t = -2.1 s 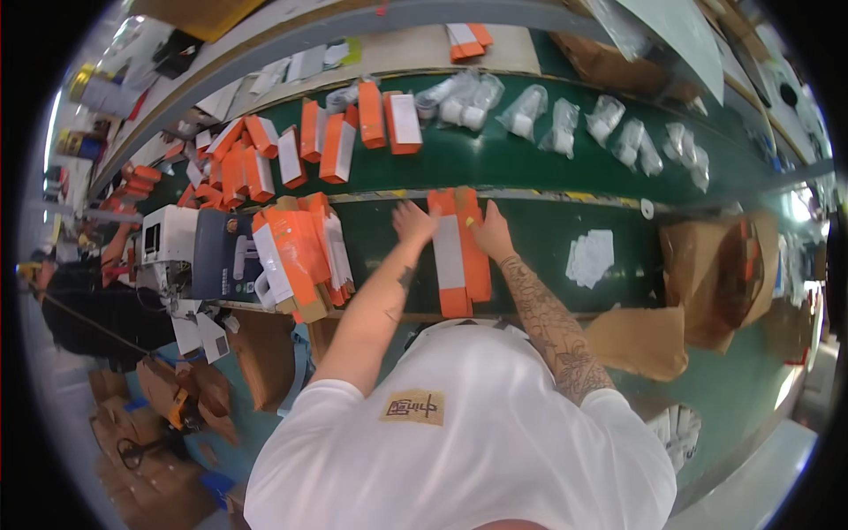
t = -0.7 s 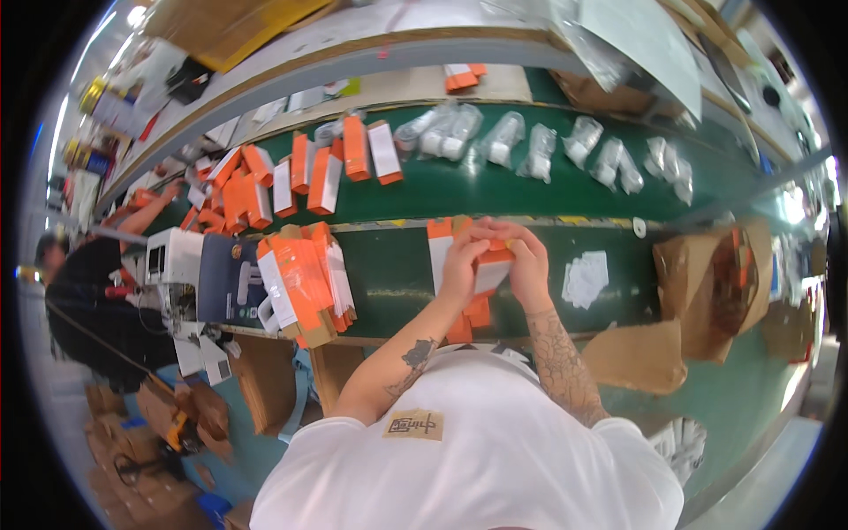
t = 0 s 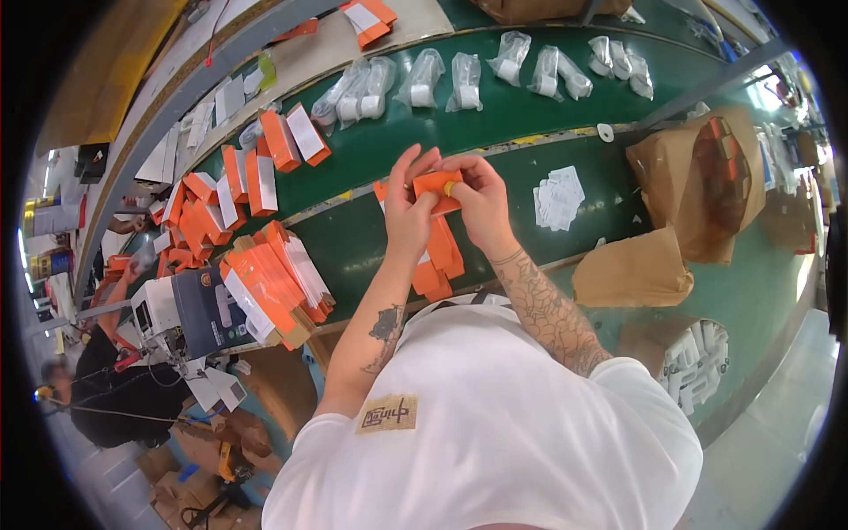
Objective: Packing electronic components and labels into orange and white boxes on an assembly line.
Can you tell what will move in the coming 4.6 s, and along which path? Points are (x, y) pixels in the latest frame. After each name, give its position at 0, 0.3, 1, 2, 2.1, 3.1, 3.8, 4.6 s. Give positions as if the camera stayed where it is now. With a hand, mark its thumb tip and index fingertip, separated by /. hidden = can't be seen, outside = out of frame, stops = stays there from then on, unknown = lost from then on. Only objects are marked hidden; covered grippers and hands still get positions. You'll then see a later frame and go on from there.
orange and white box: (439, 192) (435, 199) (436, 232) (434, 229) (435, 227) (346, 162) (271, 133) (271, 133)
orange and white box: hidden hidden hidden hidden hidden (423, 236) (411, 237) (425, 202)
left hand: (432, 196)/(419, 150) (411, 179)/(407, 143) (423, 202)/(445, 197) (433, 259)/(419, 227) (434, 257)/(418, 226) (346, 180)/(315, 176) (419, 206)/(387, 200) (429, 192)/(421, 169)
right hand: (454, 189)/(447, 169) (450, 192)/(444, 172) (455, 217)/(435, 205) (472, 202)/(466, 197) (468, 208)/(461, 205) (461, 176)/(466, 164) (430, 187)/(445, 175) (454, 184)/(447, 163)

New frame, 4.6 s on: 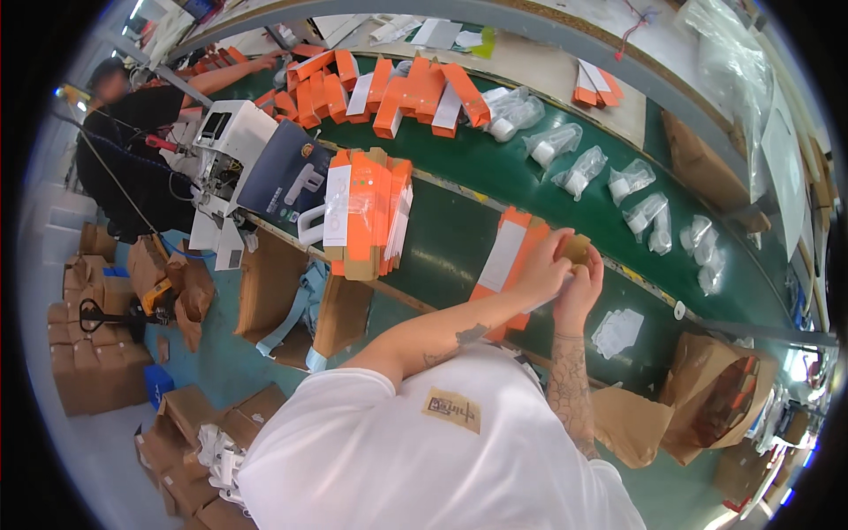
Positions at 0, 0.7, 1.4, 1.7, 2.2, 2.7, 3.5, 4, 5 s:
orange and white box: (567, 262) (578, 274) (553, 279) (547, 278) (542, 269) (490, 184) (496, 203) (500, 218) (498, 223)
small white label: hidden hidden (617, 335) (627, 302) hidden hidden hidden hidden hidden
left hand: (561, 253)/(568, 232) (575, 270)/(584, 254) (535, 305)/(538, 276) (525, 310)/(524, 272) (506, 293)/(512, 257) (368, 115)/(367, 103) (288, 88)/(284, 87) (325, 116)/(322, 115) (325, 116)/(312, 113)
right hand: (580, 263)/(587, 244) (585, 274)/(590, 260) (605, 347)/(616, 337) (627, 314)/(632, 306) (559, 274)/(553, 268) (518, 202)/(521, 195) (511, 210)/(514, 213) (514, 223)/(519, 227) (509, 229)/(513, 231)

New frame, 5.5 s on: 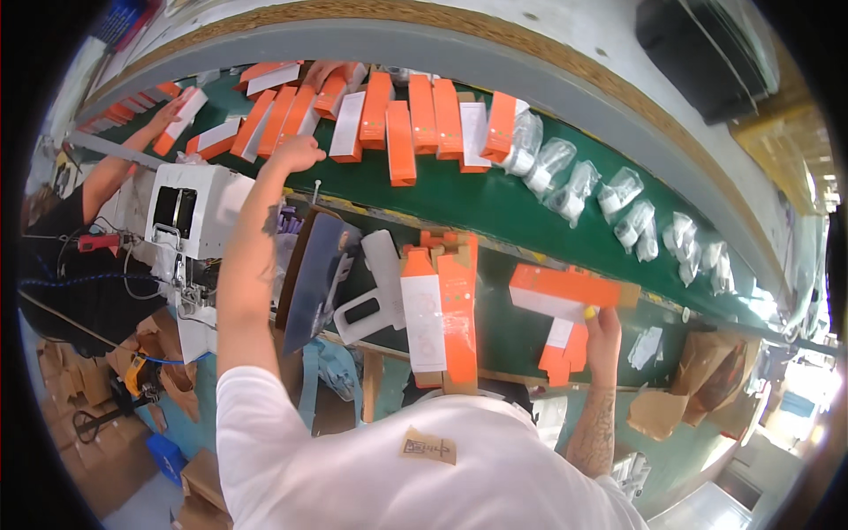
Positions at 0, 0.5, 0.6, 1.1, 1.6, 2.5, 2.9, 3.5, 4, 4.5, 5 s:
orange and white box: (567, 293) (597, 299) (608, 305) (545, 146) (579, 159) stops
orange and white box: hidden (576, 340) (576, 340) (576, 340) (578, 323) (645, 354) (669, 358) (674, 363) (688, 358) (642, 345) (623, 344)
left hand: (322, 156)/(312, 142) (548, 336)/(567, 278) (557, 333)/(564, 283) (526, 179)/(496, 154) (569, 293)/(551, 277) (644, 316)/(641, 295) (670, 329)/(668, 307) (670, 335)/(677, 320) (679, 343)/(685, 331) (635, 358)/(632, 336) (608, 367)/(611, 328)
right hand: (590, 306)/(591, 298) (618, 306)/(614, 290) (624, 317)/(623, 298) (648, 348)/(645, 341) (578, 297)/(592, 280) (659, 323)/(660, 306) (679, 332)/(677, 312) (678, 344)/(680, 333) (686, 351)/(692, 340) (667, 352)/(672, 346) (675, 349)/(679, 344)

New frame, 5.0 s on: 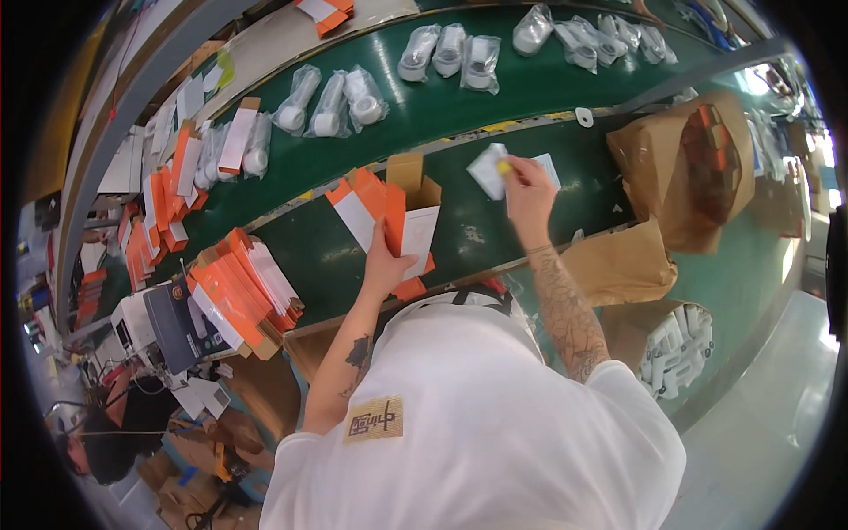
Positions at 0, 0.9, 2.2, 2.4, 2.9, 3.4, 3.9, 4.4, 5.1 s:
orange and white box: (411, 223) (235, 153) stops
orange and white box: (360, 209) (380, 231) (419, 171) (431, 168) (432, 166) (401, 190) (433, 208) (442, 204) (252, 103)
orange and white box: hidden hidden hidden hidden hidden hidden (386, 211) (386, 211) (416, 229)
left hand: (413, 258)/(384, 217) (322, 194)/(300, 196) (410, 160)/(408, 137) (421, 168)/(418, 148) (427, 169)/(420, 128) (420, 215)/(421, 196) (435, 247)/(412, 217) (436, 248)/(409, 212) (383, 202)/(352, 204)
right hand: (503, 175)/(503, 164) (380, 200)/(383, 174) (439, 151)/(422, 128) (450, 155)/(433, 146) (448, 162)/(442, 135) (505, 153)/(502, 142) (541, 168)/(543, 159) (455, 179)/(447, 178) (391, 205)/(396, 179)

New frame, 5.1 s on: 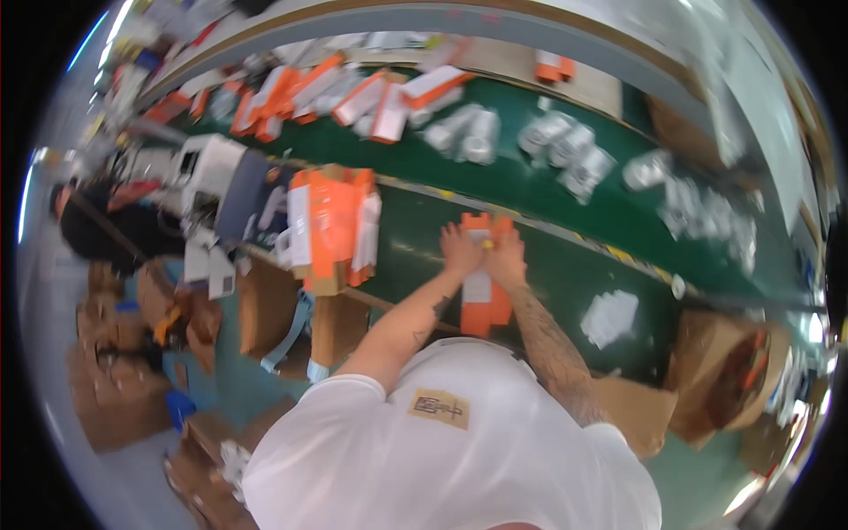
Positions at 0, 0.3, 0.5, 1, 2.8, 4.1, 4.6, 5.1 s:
orange and white box: (485, 276) (521, 244) (540, 247) (538, 267) (551, 281) (391, 110) stops
orange and white box: hidden (486, 262) (486, 262) (486, 262) (486, 262) (502, 283) (550, 271) (582, 272)
left hand: (478, 238)/(454, 221) (522, 234)/(512, 227) (539, 232)/(528, 216) (541, 241)/(554, 222) (527, 315)/(527, 267) (504, 259)/(477, 233) (560, 256)/(549, 239) (577, 257)/(575, 233)
right hand: (483, 245)/(500, 228) (537, 225)/(541, 219) (566, 233)/(559, 220) (572, 248)/(564, 228) (588, 275)/(588, 268) (524, 271)/(542, 253) (578, 242)/(577, 238) (591, 267)/(595, 243)

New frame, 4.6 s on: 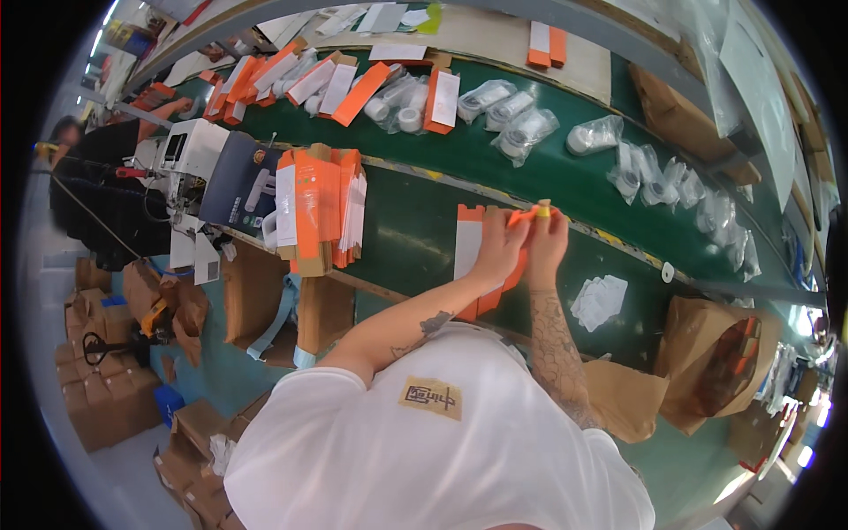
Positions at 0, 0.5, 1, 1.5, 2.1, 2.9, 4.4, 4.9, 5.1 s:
orange and white box: (519, 241) (551, 241) (558, 251) (580, 263) (582, 266) (537, 262) (509, 165) (466, 128) (465, 89)
left hand: (527, 225)/(516, 209) (543, 225)/(541, 201) (555, 239)/(566, 220) (577, 232)/(581, 216) (571, 252)/(590, 232) (535, 290)/(535, 270) (497, 203)/(486, 160) (462, 169)/(436, 149) (461, 124)/(429, 109)
right hand: (546, 212)/(545, 209) (558, 234)/(563, 212) (579, 248)/(575, 228) (596, 256)/(600, 236) (599, 270)/(606, 237) (613, 298)/(621, 291) (619, 250)/(614, 237) (591, 305)/(588, 298) (585, 299)/(581, 293)

